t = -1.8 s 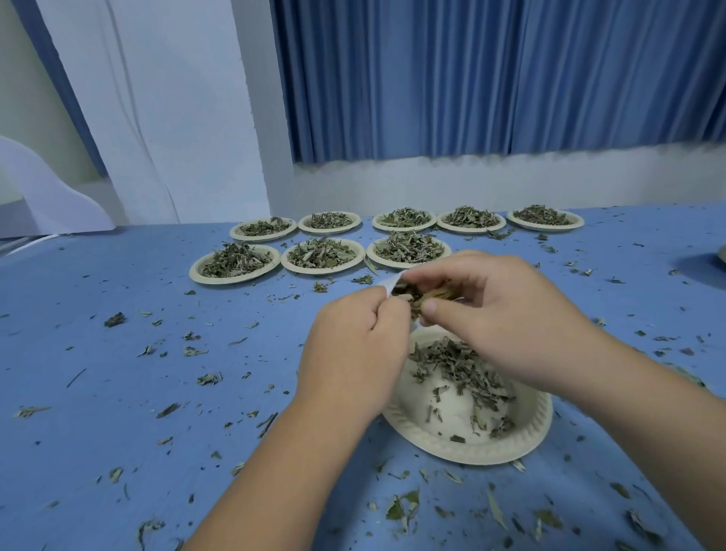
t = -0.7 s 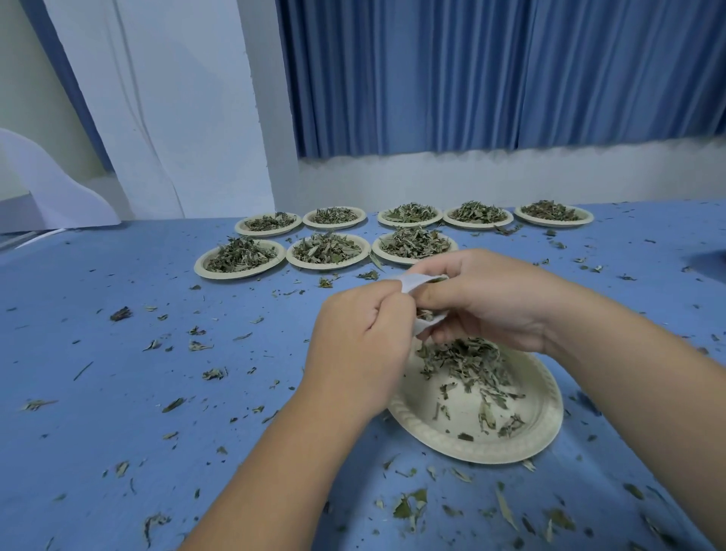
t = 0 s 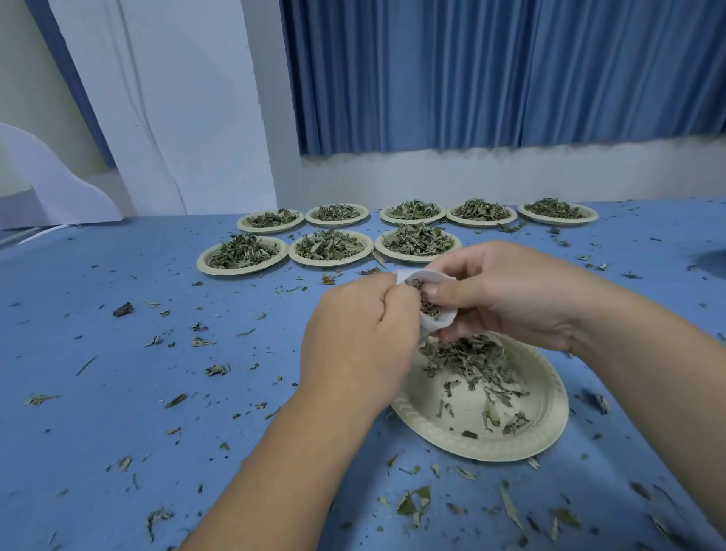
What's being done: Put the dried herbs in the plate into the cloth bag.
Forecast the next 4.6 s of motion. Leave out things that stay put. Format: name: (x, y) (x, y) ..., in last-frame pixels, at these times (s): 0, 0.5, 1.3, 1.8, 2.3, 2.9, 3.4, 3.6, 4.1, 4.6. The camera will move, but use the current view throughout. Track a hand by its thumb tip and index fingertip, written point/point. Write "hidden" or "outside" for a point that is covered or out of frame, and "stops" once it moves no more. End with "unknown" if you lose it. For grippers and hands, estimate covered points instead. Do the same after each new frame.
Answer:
white cloth bag: (427, 302) (420, 287) (424, 290) (399, 280) (394, 284) (395, 282) (419, 304) (421, 307) stops
dried herbs: (474, 366) (474, 366) (474, 366) (481, 371) (459, 385) (497, 417) (476, 401) (470, 406) (469, 410) (521, 363)
left hand: (397, 292)/(417, 322) (418, 299)/(421, 330) (411, 308)/(428, 331) (364, 277)/(369, 305) (361, 281)/(368, 305) (355, 284)/(355, 316) (380, 296)/(380, 328) (384, 298)/(383, 330) (397, 307)/(383, 346) (415, 321)/(394, 350)
right hand: (416, 297)/(405, 302) (423, 295)/(442, 301) (412, 312)/(416, 309) (469, 406)/(441, 331) (424, 394)/(398, 343) (447, 411)/(431, 422) (432, 392)/(442, 366) (432, 405)/(434, 391) (457, 398)/(469, 392) (458, 342)/(461, 338)

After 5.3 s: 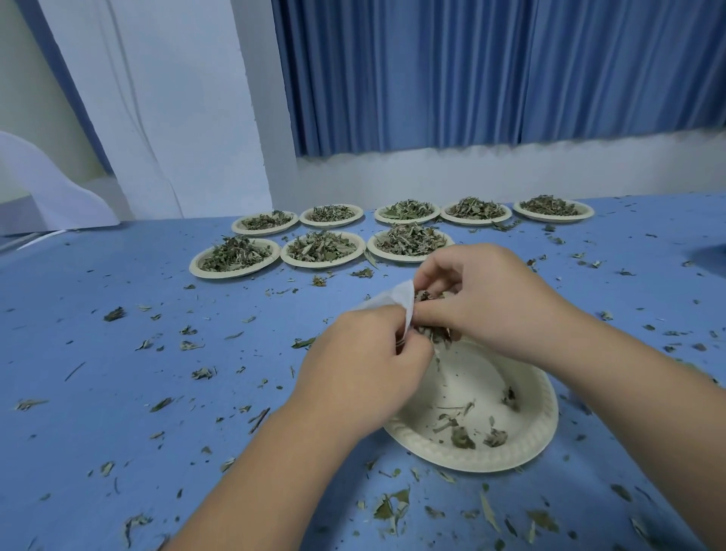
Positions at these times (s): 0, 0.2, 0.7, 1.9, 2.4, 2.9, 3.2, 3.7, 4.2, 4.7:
white cloth bag: (394, 301) (393, 299) (391, 295) (393, 290) (385, 284) (387, 286) (382, 285) (383, 279) (373, 281) (377, 281)
dried herbs: (433, 316) (422, 314) (418, 301) (407, 296) (394, 290) (396, 294) (392, 292) hidden hidden hidden
left hand: (412, 326)/(388, 355) (411, 323)/(389, 352) (411, 324)/(385, 349) (393, 309)/(373, 332) (388, 305)/(376, 331) (392, 305)/(378, 331) (390, 302)/(381, 332) (374, 295)/(371, 326) (355, 293)/(353, 329) (363, 302)/(385, 325)
right hand: (403, 311)/(412, 295) (412, 299)/(407, 293) (417, 300)/(405, 278) (418, 256)/(413, 263) (401, 305)/(408, 292) (407, 273)/(421, 265) (379, 284)/(389, 281) (368, 308)/(381, 291) (360, 298)/(369, 295) (391, 312)/(378, 305)

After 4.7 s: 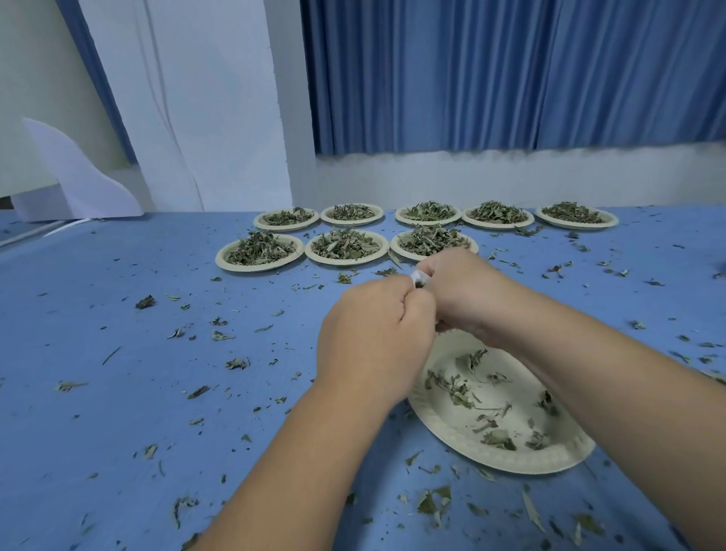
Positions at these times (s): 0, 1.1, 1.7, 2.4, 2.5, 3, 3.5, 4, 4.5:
white cloth bag: (420, 279) (435, 301) (433, 304) (437, 304) stops
left hand: (411, 299)/(432, 323) (406, 304)/(400, 328) (401, 308)/(387, 331) (406, 310)/(395, 335) (407, 311)/(398, 335) (409, 310)/(392, 334) (411, 312)/(394, 334) (412, 312)/(395, 336) (413, 312)/(403, 336)
right hand: (427, 311)/(417, 303) (432, 404)/(440, 402) (524, 367)/(508, 376) (529, 375)/(501, 398) (528, 374)/(500, 395) (517, 384)/(449, 380) (508, 422)/(468, 395) (492, 446)/(499, 452) (491, 452)/(476, 455)

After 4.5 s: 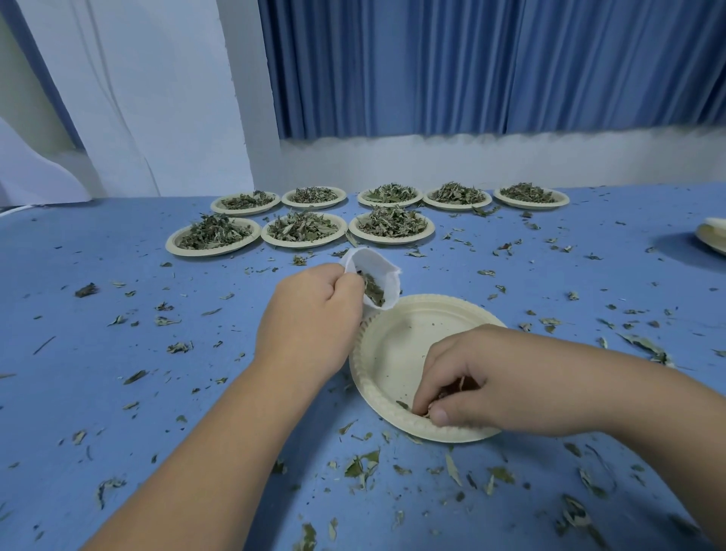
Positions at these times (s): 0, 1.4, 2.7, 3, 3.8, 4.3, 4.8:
white cloth bag: (373, 279) (373, 284) (360, 263) (362, 263) (375, 273) (374, 275) (368, 266)
dried herbs: (373, 289) (373, 290) hidden hidden (374, 276) (375, 278) (368, 270)
left hand: (345, 286)/(337, 311) (345, 288)/(334, 313) (367, 280)/(362, 312) (366, 279)/(353, 309) (349, 284)/(338, 306) (351, 283)/(337, 307) (352, 275)/(340, 301)
right hand: (417, 417)/(403, 421) (415, 391)/(405, 400) (371, 265)/(364, 261) (378, 266)/(359, 278) (431, 410)/(380, 334) (397, 360)/(388, 363) (394, 264)/(393, 274)

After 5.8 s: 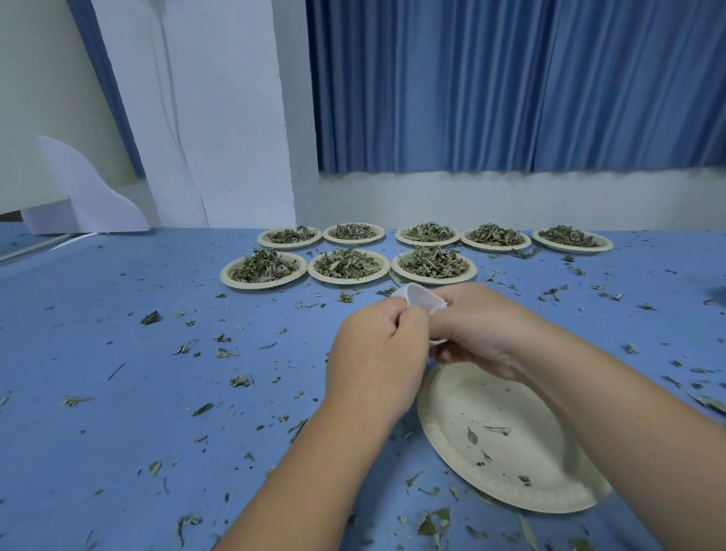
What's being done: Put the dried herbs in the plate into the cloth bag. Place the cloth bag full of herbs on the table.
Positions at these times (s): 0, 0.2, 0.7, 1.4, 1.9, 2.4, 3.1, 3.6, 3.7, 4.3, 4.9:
white cloth bag: (422, 304) (426, 308) (433, 305) (446, 335) (489, 325) outside outside outside outside outside outside
beige paper plate: (516, 432) (516, 432) (516, 432) (516, 432) (516, 432) (516, 432) (516, 432) (516, 432) (516, 432) (526, 430) outside
left hand: (409, 322)/(408, 346) (423, 318)/(416, 357) (415, 327)/(399, 346) (423, 341)/(413, 355) (446, 330)/(425, 350) outside outside outside outside (455, 367)/(435, 371) (622, 304)/(614, 305)
right hand: (414, 330)/(408, 327) (411, 317)/(427, 331) (419, 334)/(431, 325) (421, 355)/(419, 359) (457, 353)/(457, 346) outside outside outside outside (616, 388)/(653, 439) outside

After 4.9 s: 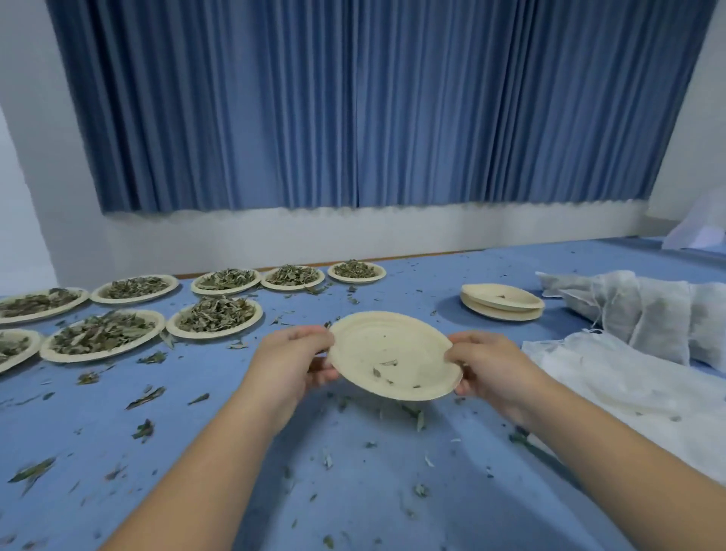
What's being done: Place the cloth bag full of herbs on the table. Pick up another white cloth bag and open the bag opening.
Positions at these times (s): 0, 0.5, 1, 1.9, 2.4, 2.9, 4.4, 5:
beige paper plate: (394, 356) (508, 266) (495, 291) (516, 301) (516, 301) hidden hidden hidden
white cloth bag: (576, 453) (576, 453) (576, 453) (598, 467) (412, 418) (146, 438) outside (62, 389)
paper plate of dried herbs: outside outside outside outside outside outside (14, 389) (160, 483)
left hand: (331, 339)/(331, 339) (360, 355)/(370, 344) (365, 356)/(375, 345) (410, 334)/(422, 328) (357, 322)/(379, 340) (79, 401)/(85, 426) outside (49, 381)/(29, 409)
right hand: (446, 361)/(436, 355) (539, 282)/(540, 283) (510, 301)/(511, 301) (581, 445)/(554, 437) (408, 359)/(430, 355) (86, 378)/(110, 383) (105, 382)/(103, 386) (241, 436)/(264, 451)

